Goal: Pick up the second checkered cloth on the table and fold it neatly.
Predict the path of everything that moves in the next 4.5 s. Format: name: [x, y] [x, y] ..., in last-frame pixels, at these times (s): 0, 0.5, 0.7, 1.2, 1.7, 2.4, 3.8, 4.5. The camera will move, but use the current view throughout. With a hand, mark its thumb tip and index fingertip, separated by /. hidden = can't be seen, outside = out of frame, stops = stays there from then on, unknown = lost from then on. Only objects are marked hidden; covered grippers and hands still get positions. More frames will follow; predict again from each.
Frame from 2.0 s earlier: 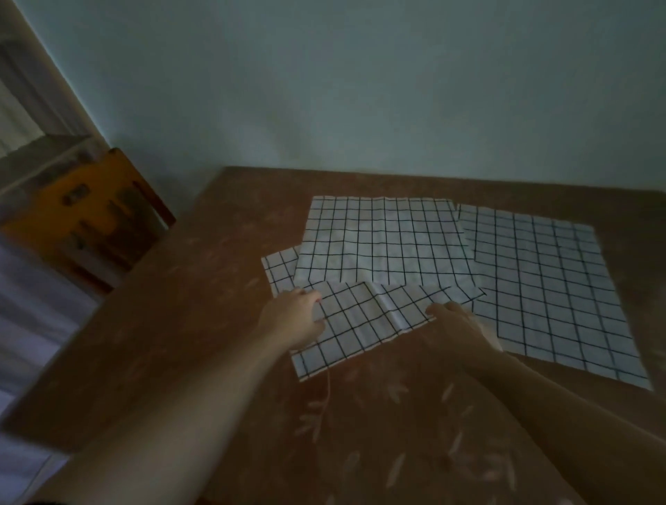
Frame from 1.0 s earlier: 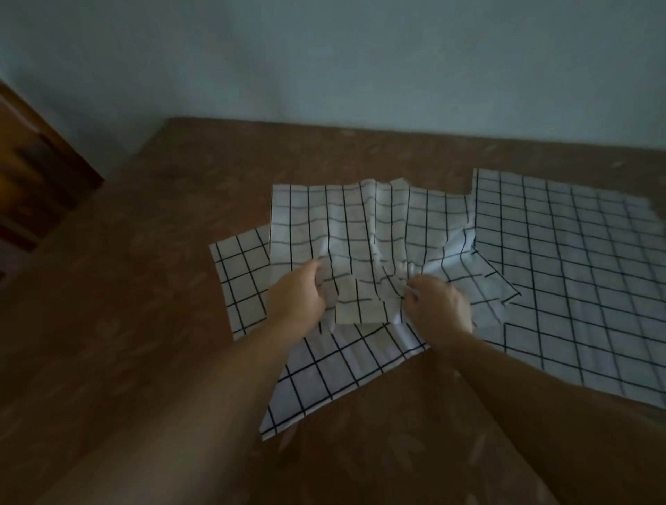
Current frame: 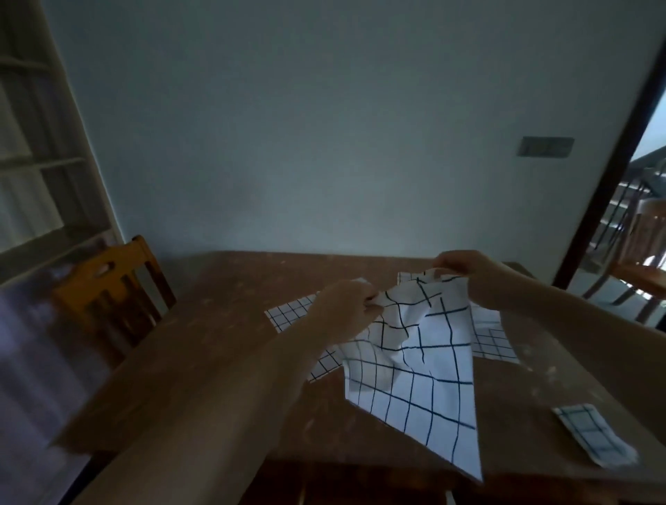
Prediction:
white checkered cloth: [416, 359] [426, 379] [426, 360] [445, 347] [474, 345] [460, 331] [495, 319] [508, 346]
left hand: [377, 306]/[363, 313] [399, 303]/[384, 307] [407, 303]/[391, 308] [399, 323]/[370, 315] [448, 271]/[442, 280] [422, 266]/[414, 271] [422, 203]/[420, 235] [462, 292]/[459, 297]
right hand: [455, 282]/[429, 285] [458, 332]/[450, 304] [482, 306]/[475, 293] [502, 262]/[498, 273] [496, 295]/[504, 299] [530, 259]/[517, 263] [582, 210]/[573, 239] [596, 231]/[564, 273]

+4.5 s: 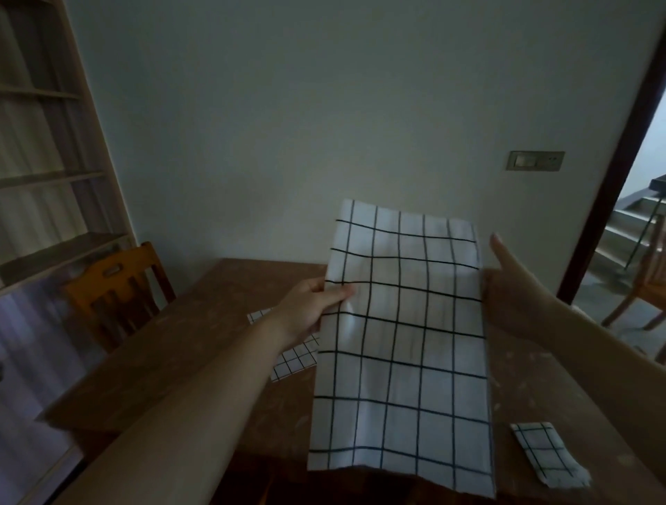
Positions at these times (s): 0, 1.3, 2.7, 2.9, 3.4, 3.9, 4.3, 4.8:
white checkered cloth: [404, 344] [396, 345] [411, 374] [395, 359] [392, 356] [376, 345] [382, 343] [416, 336]
left hand: [355, 289]/[357, 295] [320, 283]/[334, 291] [373, 307]/[374, 307] [352, 285]/[354, 285] [385, 266]/[386, 285] [356, 249]/[355, 277] [374, 244]/[366, 267] [361, 244]/[363, 269]
right hand: [484, 237]/[453, 275] [484, 302]/[434, 308] [424, 284]/[414, 278] [440, 285]/[430, 276] [391, 270]/[413, 299] [420, 270]/[442, 300] [435, 265]/[443, 287] [460, 233]/[460, 245]

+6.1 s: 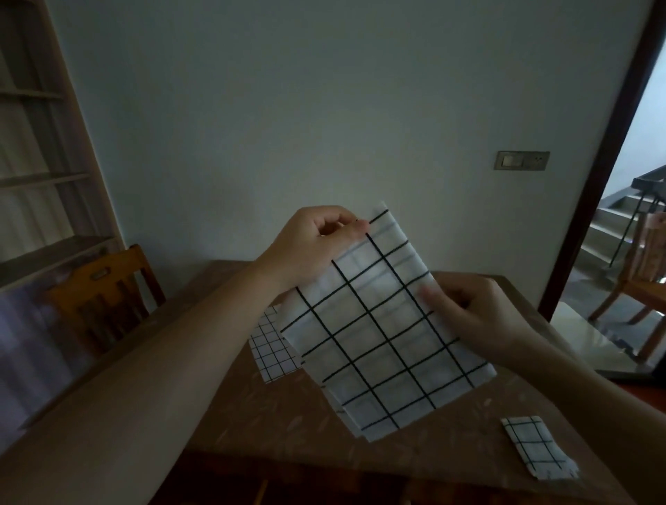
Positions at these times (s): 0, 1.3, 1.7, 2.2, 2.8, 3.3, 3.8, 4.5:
white checkered cloth: [383, 328] [405, 300] [407, 303] [414, 304] [458, 351] [434, 337] [406, 299] [367, 258]
left hand: [367, 221]/[370, 236] [359, 282]/[365, 293] [344, 258]/[364, 247] [371, 298]/[370, 305] [407, 314]/[414, 317] [390, 264]/[377, 292] [355, 247]/[345, 276] [312, 243]/[313, 270]
right hand: [416, 283]/[437, 321] [462, 294]/[453, 299] [463, 286]/[471, 292] [477, 281]/[480, 296] [399, 257]/[432, 290] [401, 243]/[416, 274] [426, 259]/[469, 294] [413, 253]/[412, 281]

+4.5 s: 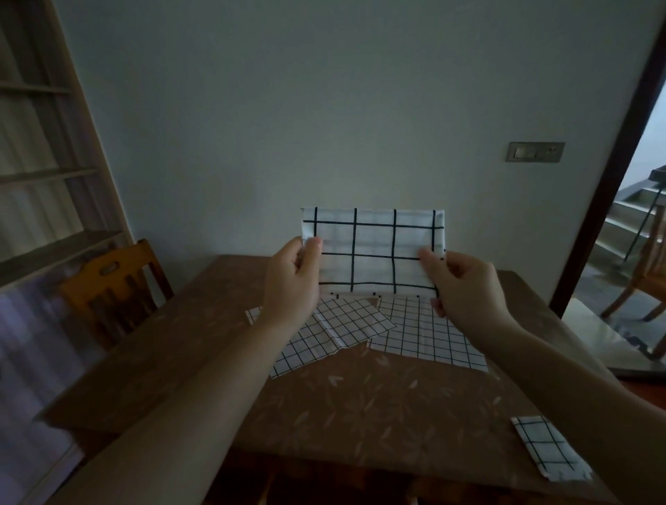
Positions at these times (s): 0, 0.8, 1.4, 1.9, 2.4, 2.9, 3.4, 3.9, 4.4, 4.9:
white checkered cloth: [375, 253] [391, 268] [388, 295] [388, 306] [426, 344] [419, 355] [390, 315] [378, 325] [383, 379] [357, 426]
left hand: [319, 237]/[319, 265] [365, 246]/[362, 272] [344, 274]/[360, 266] [361, 277]/[367, 290] [411, 299]/[406, 306] [408, 283]/[408, 310] [360, 268]/[364, 294] [341, 300]/[345, 329] [363, 375]/[364, 381] [340, 406]/[346, 409]
right hand: [424, 248]/[422, 278] [408, 269]/[392, 285] [420, 285]/[410, 287] [441, 292]/[417, 303] [420, 269]/[437, 304] [409, 277]/[429, 313] [414, 289]/[406, 318] [396, 351]/[399, 358] [385, 404]/[382, 405] [363, 448]/[358, 446]

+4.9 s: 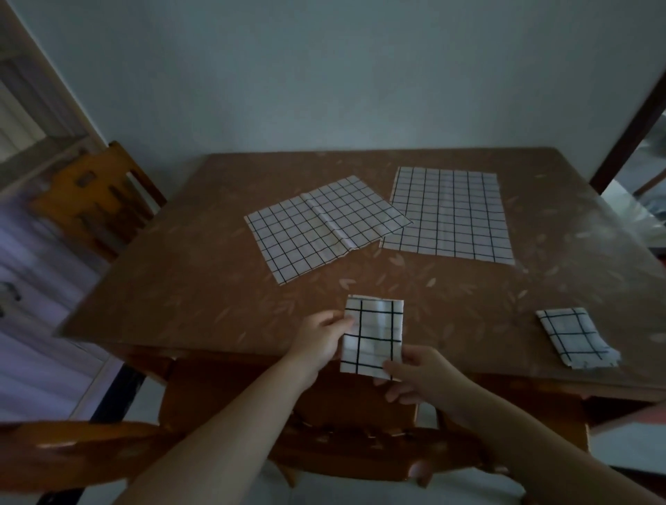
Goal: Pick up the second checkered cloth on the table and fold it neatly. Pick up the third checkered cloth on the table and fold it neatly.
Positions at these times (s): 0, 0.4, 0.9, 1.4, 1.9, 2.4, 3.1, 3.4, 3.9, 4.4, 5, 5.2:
white checkered cloth: [373, 336] [361, 314] [356, 330] stops
white checkered cloth: [326, 224] [326, 224] [326, 224] [326, 224] [326, 224] [317, 229] [338, 231] [307, 217] [295, 237] [353, 319] [250, 379] [225, 377]
left hand: [353, 318]/[360, 321] [335, 333]/[334, 312] [332, 337]/[332, 330] [291, 271]/[294, 263] [302, 253]/[297, 239] [309, 256]/[296, 249] [312, 194]/[312, 187] [278, 161]/[260, 171] [222, 110]/[233, 131] [280, 231]/[296, 243] outside/[22, 329] outside
right hand: [381, 361]/[375, 359] [361, 328]/[358, 331] [368, 335]/[369, 333] [365, 277]/[366, 282] [322, 253]/[339, 234] [328, 249]/[334, 244] [319, 181]/[307, 182] [296, 144]/[311, 148] [295, 158]/[318, 153] [498, 181]/[484, 200] [209, 356]/[228, 279] [180, 356]/[210, 303]

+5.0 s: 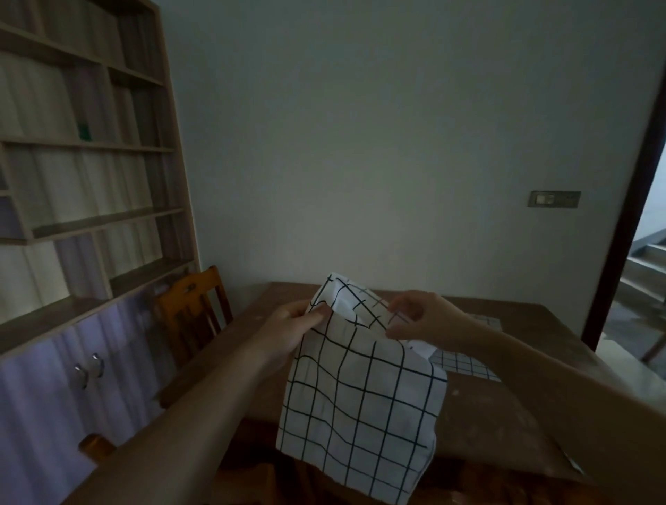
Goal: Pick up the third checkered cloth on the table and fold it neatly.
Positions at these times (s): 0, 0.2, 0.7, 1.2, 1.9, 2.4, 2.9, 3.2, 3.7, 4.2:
white checkered cloth: [364, 385] [340, 390] [297, 399] [321, 378] [330, 371] [320, 410] [342, 395] [347, 403] [322, 394] [348, 394]
left hand: [328, 305]/[340, 313] [298, 304]/[312, 314] [263, 318]/[269, 331] [268, 320]/[276, 323] [262, 303]/[275, 307] [316, 306]/[325, 318] [298, 376]/[281, 400] [324, 334]/[334, 345] [285, 301]/[300, 306] [298, 350]/[299, 336]
right hand: [384, 335]/[387, 313] [357, 347]/[359, 334] [342, 310]/[352, 329] [360, 300]/[361, 307] [381, 283]/[371, 297] [317, 298]/[330, 278] [332, 244]/[342, 261] [328, 248]/[335, 255] [389, 335]/[357, 379] [389, 332]/[388, 316]

